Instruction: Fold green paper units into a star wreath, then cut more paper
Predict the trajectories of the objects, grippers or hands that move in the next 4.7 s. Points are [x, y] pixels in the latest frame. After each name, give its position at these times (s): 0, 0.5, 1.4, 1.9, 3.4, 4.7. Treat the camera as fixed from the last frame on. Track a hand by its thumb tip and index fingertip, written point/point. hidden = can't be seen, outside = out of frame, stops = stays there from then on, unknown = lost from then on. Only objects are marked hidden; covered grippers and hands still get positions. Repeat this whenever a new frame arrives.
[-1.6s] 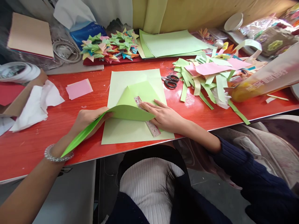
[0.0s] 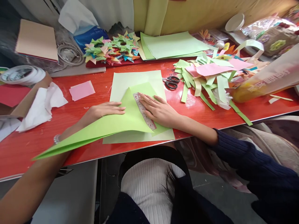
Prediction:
bright green folded paper sheet: [116, 123] [115, 101] [128, 123] hidden [124, 126] [98, 127]
small patterned ruler: [144, 111] [148, 120] [138, 100] [150, 123] [142, 104] [151, 87]
left hand: [117, 117]/[126, 113] [119, 105]/[118, 103] [123, 104]/[128, 103] unknown
right hand: [145, 111]/[139, 100] [145, 111]/[142, 112] [148, 114]/[138, 102] [145, 111]/[143, 111] [141, 100]/[133, 92] [155, 92]/[152, 80]

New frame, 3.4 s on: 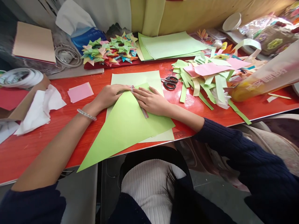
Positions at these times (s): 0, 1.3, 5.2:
bright green folded paper sheet: [122, 128] [96, 129] [98, 122]
small patterned ruler: [141, 105] [150, 88] [136, 111]
left hand: [128, 94]/[133, 89] [114, 109]/[115, 101] unknown
right hand: [139, 101]/[132, 93] [154, 93]/[151, 81] [145, 110]/[140, 97]

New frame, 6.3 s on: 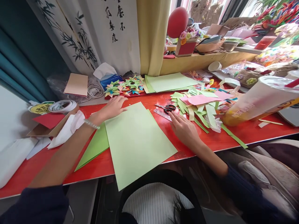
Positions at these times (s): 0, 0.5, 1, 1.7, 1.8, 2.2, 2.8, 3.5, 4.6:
pale green paper sheet: [137, 140] [133, 137] [139, 127] stops
small patterned ruler: [164, 116] [170, 118] stops
left hand: [127, 109]/[128, 105] [118, 161]/[124, 163] [137, 120]/[139, 118] [140, 116]/[141, 114] [140, 116]/[141, 114] stops
right hand: [172, 123]/[167, 115] [161, 156]/[154, 141] [167, 148]/[159, 135] [162, 149]/[157, 137] [160, 151]/[156, 136] [156, 152]/[151, 138] [156, 153]/[152, 139] [156, 154]/[152, 141] [156, 156]/[153, 142]

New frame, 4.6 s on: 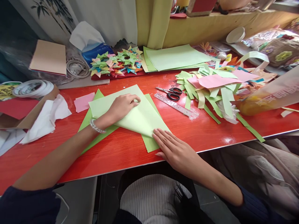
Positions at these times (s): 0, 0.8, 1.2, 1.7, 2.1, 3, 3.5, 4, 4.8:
pale green paper sheet: [138, 115] [135, 112] [132, 115] [133, 113] [138, 135] [129, 126] [124, 124] [120, 127] [120, 127]
small patterned ruler: [173, 105] [173, 105] [173, 105] [172, 105] [165, 97] [147, 121] [149, 125] [146, 125] [145, 125]
left hand: [137, 103]/[140, 102] [172, 158]/[167, 134] [121, 141]/[121, 122] [110, 127]/[117, 119] [106, 123]/[114, 123] [132, 145]/[132, 120] [130, 146]/[136, 136] [133, 147]/[140, 141] [135, 147]/[142, 139]
right hand: [156, 152]/[153, 135] [171, 156]/[170, 137] [178, 159]/[175, 141] [188, 115]/[184, 106] [182, 107]/[176, 103] [154, 136]/[145, 124] [155, 142]/[149, 127] [151, 143]/[144, 130] unknown

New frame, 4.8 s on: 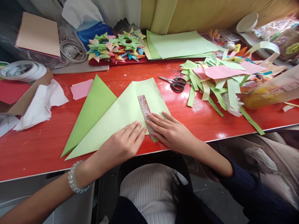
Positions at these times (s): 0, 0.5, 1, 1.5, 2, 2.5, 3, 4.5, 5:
pale green paper sheet: [121, 115] [121, 115] [127, 117] [122, 118] [118, 119] [121, 119] [121, 121] [114, 99] [111, 118]
left hand: [138, 136]/[145, 128] [139, 135]/[144, 129] [101, 132]/[115, 123] [69, 137]/[86, 131] [74, 125]/[86, 119] [95, 120]/[106, 123] [100, 123]/[117, 122] [115, 109]/[121, 96] [111, 106]/[118, 105]

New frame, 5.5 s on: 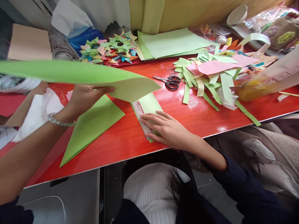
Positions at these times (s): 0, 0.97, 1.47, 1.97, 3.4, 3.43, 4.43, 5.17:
pale green paper sheet: [109, 124] [111, 128] [100, 115] [86, 96] [86, 109] [86, 110] [119, 117] [106, 126]
small patterned ruler: [141, 117] [133, 101] [131, 96] [131, 93] [143, 93] [143, 93] [149, 90] [161, 87]
right hand: [147, 134]/[140, 120] [139, 115]/[133, 104] [139, 112]/[132, 103] [139, 112]/[132, 103] [147, 101]/[141, 93] [148, 100]/[142, 92] [149, 112]/[144, 108] [179, 94]/[173, 96]

